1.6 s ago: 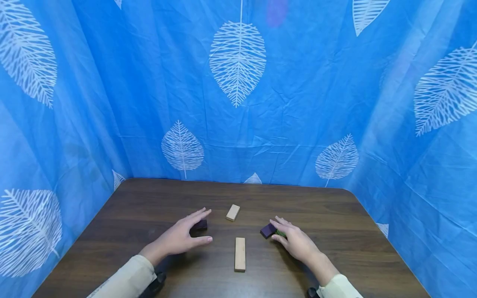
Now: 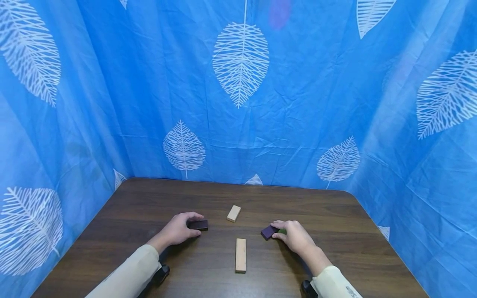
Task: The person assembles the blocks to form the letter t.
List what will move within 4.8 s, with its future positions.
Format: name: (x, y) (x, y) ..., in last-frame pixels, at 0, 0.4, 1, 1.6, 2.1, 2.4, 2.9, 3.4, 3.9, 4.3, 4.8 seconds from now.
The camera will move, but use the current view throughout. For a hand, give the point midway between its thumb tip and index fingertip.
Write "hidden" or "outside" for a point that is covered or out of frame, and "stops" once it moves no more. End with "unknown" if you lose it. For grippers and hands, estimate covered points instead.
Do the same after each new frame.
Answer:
dark purple block: (198, 224) (198, 225) (199, 226) (215, 226) (229, 231) (231, 233) stops
left hand: (203, 226) (202, 227) (204, 227) (219, 229) (234, 233) (235, 234) (236, 235) (239, 236) (242, 240) stops

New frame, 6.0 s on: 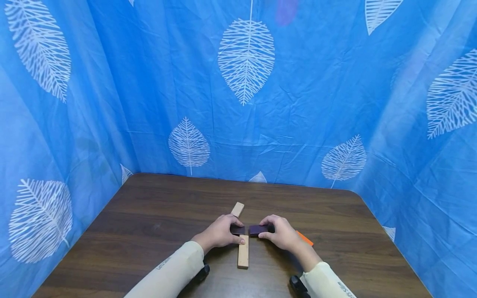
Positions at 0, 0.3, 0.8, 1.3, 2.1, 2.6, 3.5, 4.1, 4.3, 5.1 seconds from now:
short light wooden block: (238, 209) (238, 209) (238, 209) (238, 209) (238, 209) (238, 209) (239, 210) (243, 213) (244, 216) (244, 218)
left hand: (246, 236) (245, 236) (247, 237) (247, 237) (247, 236) (240, 207) (241, 210) (245, 213) (245, 215) (245, 219)
right hand: (260, 232) (255, 233) (254, 235) (253, 236) (249, 239) stops

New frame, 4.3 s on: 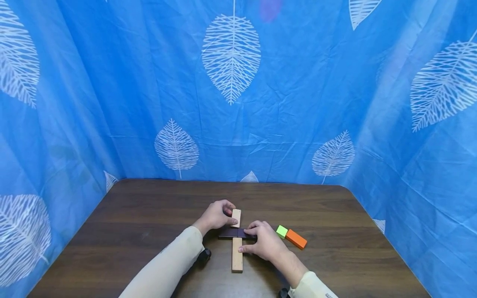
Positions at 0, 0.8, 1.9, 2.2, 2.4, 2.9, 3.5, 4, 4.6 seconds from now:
left hand: (237, 216) (238, 220) (240, 230) stops
right hand: (243, 243) (242, 242) (243, 243) (243, 243) (243, 243) (250, 236) (280, 235) stops

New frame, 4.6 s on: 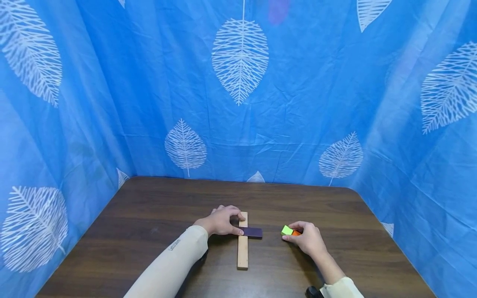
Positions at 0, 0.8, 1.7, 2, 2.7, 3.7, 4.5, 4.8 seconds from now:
lime green cube: (287, 231) (283, 236) (257, 270) (250, 277) (244, 276) stops
right hand: (288, 235) (283, 240) (257, 276) (250, 284) (243, 284) (258, 252) (284, 243) (294, 241)

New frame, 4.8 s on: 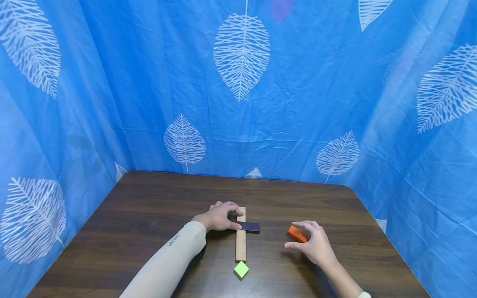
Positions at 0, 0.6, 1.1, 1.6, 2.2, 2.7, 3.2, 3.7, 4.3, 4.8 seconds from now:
orange block: (297, 234) (297, 234) (298, 233) (298, 233) (289, 238) (280, 250) (267, 263) (261, 270) stops
right hand: (291, 235) (297, 235) (298, 237) (298, 237) (288, 242) (278, 254) (266, 268) (260, 274) (258, 277) (258, 278)

